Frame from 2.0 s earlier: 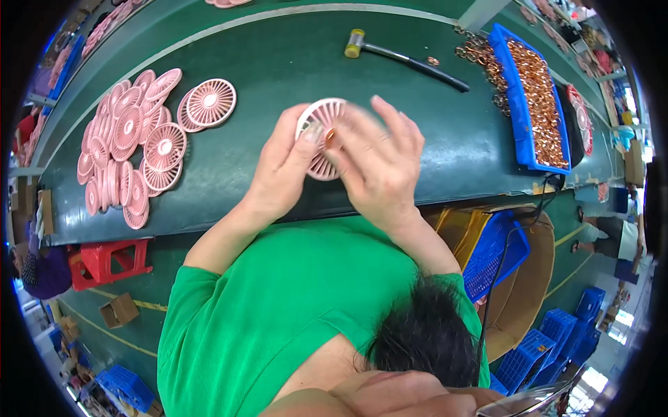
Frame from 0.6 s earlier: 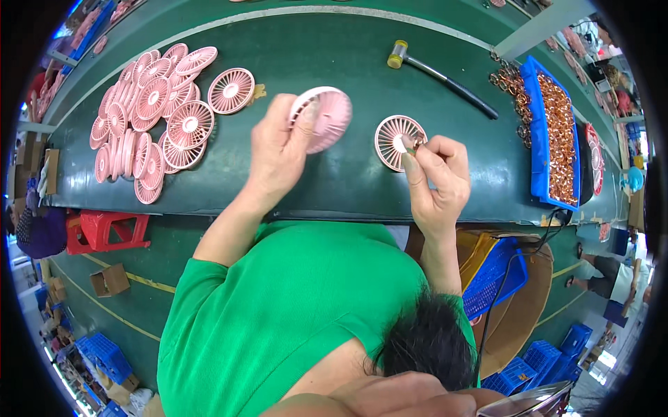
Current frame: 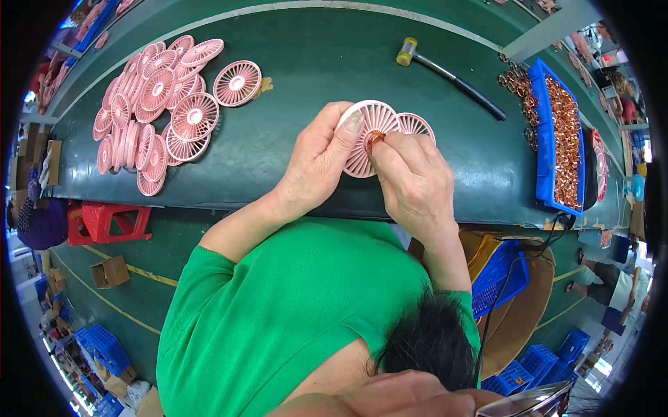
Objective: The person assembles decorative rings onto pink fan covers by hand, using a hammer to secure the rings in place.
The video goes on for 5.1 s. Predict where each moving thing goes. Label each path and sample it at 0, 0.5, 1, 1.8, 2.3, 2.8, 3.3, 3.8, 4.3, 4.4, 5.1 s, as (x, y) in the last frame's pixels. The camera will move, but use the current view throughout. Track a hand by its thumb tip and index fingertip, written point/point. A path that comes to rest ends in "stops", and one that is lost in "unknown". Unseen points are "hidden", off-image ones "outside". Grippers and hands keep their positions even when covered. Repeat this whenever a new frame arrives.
pink fan cover: (368, 138) (364, 205) (365, 168) (341, 132) (379, 121) stops
pink fan cover: (237, 83) (237, 83) (237, 83) (237, 83) (235, 77) (288, 90) (387, 122) (397, 127) (402, 171) (399, 166) (294, 111)
copper decorative ring: hidden hidden hidden hidden hidden (513, 133) (486, 133) (396, 134) (388, 173) (386, 180) hidden
left hand: (357, 119)/(366, 118) (387, 160)/(395, 172) (367, 190)/(372, 155) (329, 156)/(347, 138) (255, 91)/(246, 62) (279, 100)/(277, 79) (355, 111)/(366, 105) (383, 145)/(383, 129) (380, 178)/(382, 139) (378, 177)/(378, 137) (299, 136)/(303, 109)
right hand: (386, 162)/(381, 148) (388, 195)/(382, 174) (373, 183)/(376, 136) (509, 119)/(513, 126) (506, 132)/(509, 135) (507, 131)/(515, 131) (477, 143)/(486, 142) (394, 141)/(404, 144) (393, 192)/(386, 166) (433, 175)/(424, 149) (544, 133)/(548, 126)

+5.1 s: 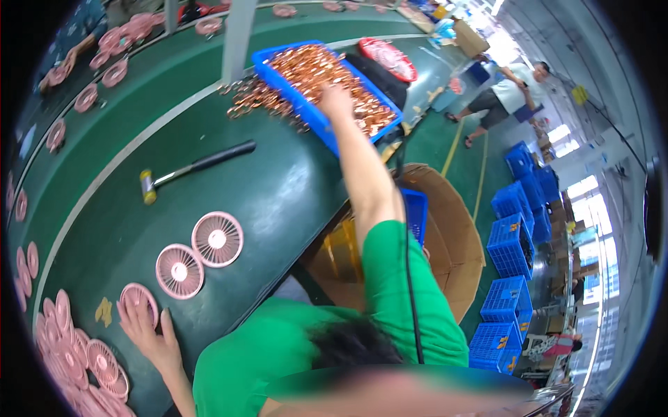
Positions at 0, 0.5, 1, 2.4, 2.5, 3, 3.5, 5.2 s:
pink fan cover: (102, 362) (102, 362) (102, 362) (132, 321) (149, 313) (162, 306) (189, 333) (129, 320)
handful of copper rings: (330, 90) (277, 104) (268, 132) stops
copper decorative ring: hidden hidden hidden (183, 297) (176, 308) (169, 304) hidden hidden
left hand: (159, 315)/(141, 297) (162, 316)/(145, 298) (161, 313)/(144, 295) (120, 336)/(120, 316) (130, 325)/(135, 300) (179, 316)/(158, 300) (194, 341)/(174, 310) (109, 370)/(89, 374)
right hand: (322, 98)/(321, 88) (287, 97)/(285, 87) (285, 100)/(284, 89) (192, 304)/(183, 305) (189, 312)/(179, 316) (175, 311)/(172, 303) (210, 339)/(186, 334) (253, 183)/(254, 180)

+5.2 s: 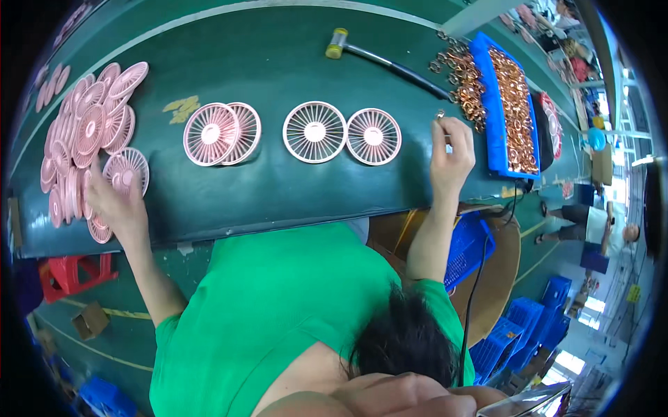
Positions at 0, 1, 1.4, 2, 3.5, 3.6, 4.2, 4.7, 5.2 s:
pink fan cover: (125, 174) (291, 152) (296, 153) (306, 146) (175, 133) stops
pink fan cover: (117, 196) (117, 196) (117, 196) (117, 196) (108, 169) (95, 166) (257, 161) (291, 160) (299, 213)
copper decorative ring: (439, 115) (298, 153) (305, 153) (314, 151) hidden hidden hidden hidden hidden
copper decorative ring: hidden hidden hidden hidden (394, 114) (389, 116) (302, 174) (303, 159) (305, 219)
left hand: (130, 167)/(102, 156) (279, 156)/(276, 137) (284, 150)/(283, 135) (297, 162)/(290, 133) (121, 176)/(110, 160) (106, 172)/(97, 157) (227, 153)/(234, 138) (283, 171)/(280, 128) (289, 217)/(291, 171)
right hand: (435, 125)/(438, 124) (301, 165)/(304, 161) (303, 168)/(308, 165) (312, 159)/(322, 137) (387, 124)/(391, 121) (381, 128)/(387, 124) (296, 190)/(307, 186) (300, 171)/(311, 162) (326, 207)/(313, 178)

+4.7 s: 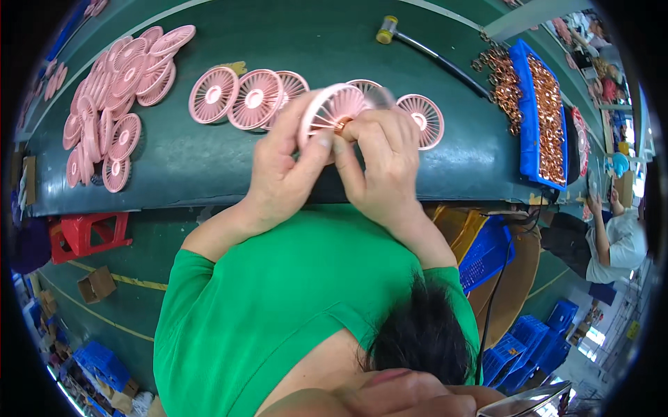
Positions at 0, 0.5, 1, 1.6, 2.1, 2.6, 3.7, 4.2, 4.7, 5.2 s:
hammer with yellow head: (435, 57) (435, 57) (435, 57) (435, 57) (435, 57) (435, 57) (435, 57) (428, 60) (517, 166) (524, 181)
pink fan cover: (334, 123) (341, 178) (170, 133) stops
pink fan cover: (124, 137) (124, 137) (124, 137) (132, 134) (138, 121) (121, 118) (366, 164) (463, 192) (479, 131) (479, 130)
copper decorative ring: (343, 127) (339, 189) hidden hidden hidden hidden hidden hidden hidden hidden
copper decorative ring: hidden hidden hidden (420, 111) (409, 120) (392, 119) hidden hidden hidden hidden
left hand: (323, 136)/(323, 95) (325, 183)/(329, 140) (202, 142)/(187, 119) (141, 144)/(138, 133) (144, 143)/(137, 122) (122, 124)/(115, 121) (344, 172)/(352, 127) (429, 198)/(460, 182) (461, 149)/(474, 143) (463, 151)/(488, 98)
right hand: (339, 140)/(351, 131) (361, 180)/(351, 149) (505, 122)/(507, 133) (418, 118)/(418, 115) (402, 129)/(408, 122) (382, 134)/(392, 127) (351, 180)/(343, 152) (437, 71)/(439, 59) (506, 194)/(514, 177) (501, 203)/(514, 181)

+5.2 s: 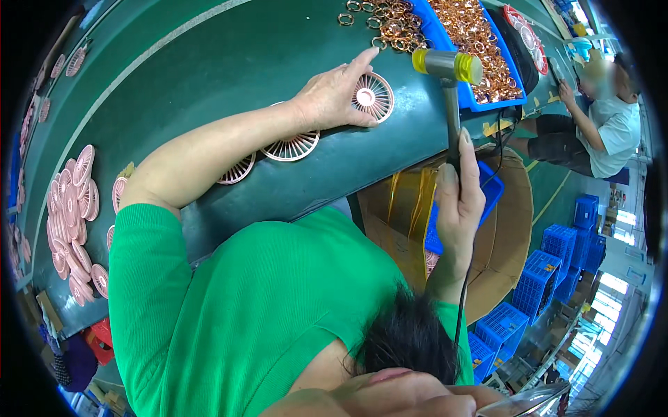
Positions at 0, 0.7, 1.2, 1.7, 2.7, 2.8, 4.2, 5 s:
hammer with yellow head: (453, 130) (344, 166) (359, 156) (321, 173) (320, 127) (318, 124) (229, 173) (210, 203)
pink fan cover: (289, 136) (295, 132) (323, 100) stops
pink fan cover: (234, 165) (234, 165) (230, 154) (250, 147) (265, 70) stops
pink fan cover: (168, 179) (168, 179) (168, 179) (168, 179) (168, 179) (168, 179) (190, 177) (190, 107)
pink fan cover: (150, 187) (150, 187) (150, 187) (150, 187) (180, 154) (220, 143) (241, 124) (241, 124)
pink fan cover: (121, 194) (121, 194) (121, 194) (121, 194) (121, 194) (121, 194) (121, 194) (171, 197)
left hand: (373, 123)/(376, 50) (292, 161)/(305, 78) (240, 178)/(251, 96) (256, 180)/(253, 98) (206, 186)/(163, 117) (241, 174)/(207, 106) (215, 196)/(158, 138) (201, 210)/(136, 166)
right hand: (435, 167)/(442, 133) (372, 200)/(364, 168) (371, 193)/(363, 160) (347, 208)/(333, 175) (343, 155)/(335, 127) (347, 154)/(338, 125) (263, 197)/(231, 171) (252, 205)/(222, 185)

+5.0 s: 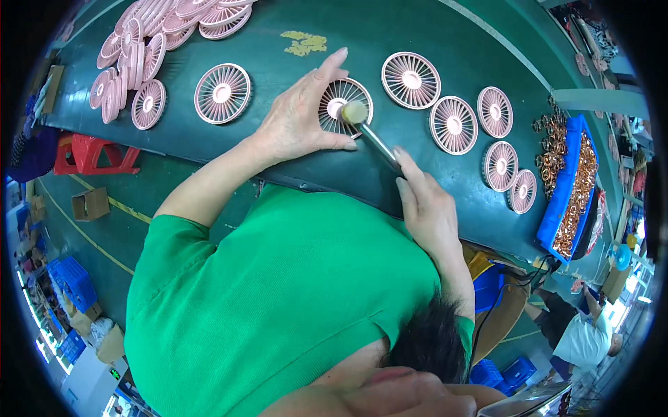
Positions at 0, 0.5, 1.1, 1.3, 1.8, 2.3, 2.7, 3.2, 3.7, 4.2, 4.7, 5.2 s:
hammer with yellow head: (386, 154) (352, 172) (333, 135) (315, 135) (489, 181) (463, 19) (487, 86) stops
pink fan cover: (410, 80) (410, 80) (410, 80) (410, 80) (410, 80) (433, 7) hidden hidden hidden hidden hidden hidden
pink fan cover: (340, 108) (367, 68) (367, 68) (367, 68) (367, 68) outside outside outside outside outside outside hidden
pink fan cover: (222, 93) (222, 95) (281, 110) (289, 103) (305, 96) outside outside hidden hidden hidden hidden hidden
pink fan cover: outside outside outside outside outside outside outside outside outside outside (268, 5) (410, 112)
copper decorative ring: hidden hidden hidden hidden hidden hidden hidden hidden hidden hidden (512, 104) (451, 136)
left hand: (350, 144)/(342, 50) (255, 114)/(227, 56) (301, 138)/(259, 64) (302, 131)/(262, 63) (294, 103)/(301, 81) (418, 41)/(426, 5) outside (338, 141)/(353, 106) (326, 131)/(331, 96) (295, 16)/outside (272, 6)/outside (397, 98)/(390, 96)
right hand: (410, 186)/(410, 152) (383, 192)/(376, 157) (366, 170)/(356, 130) (352, 169)/(340, 132) (473, 194)/(486, 195) (451, 26)/(464, 25) (512, 106)/(524, 110) (519, 111)/(516, 118) (515, 112)/(517, 122) (519, 113)/(520, 120) (507, 112)/(507, 108) (437, 152)/(452, 149)

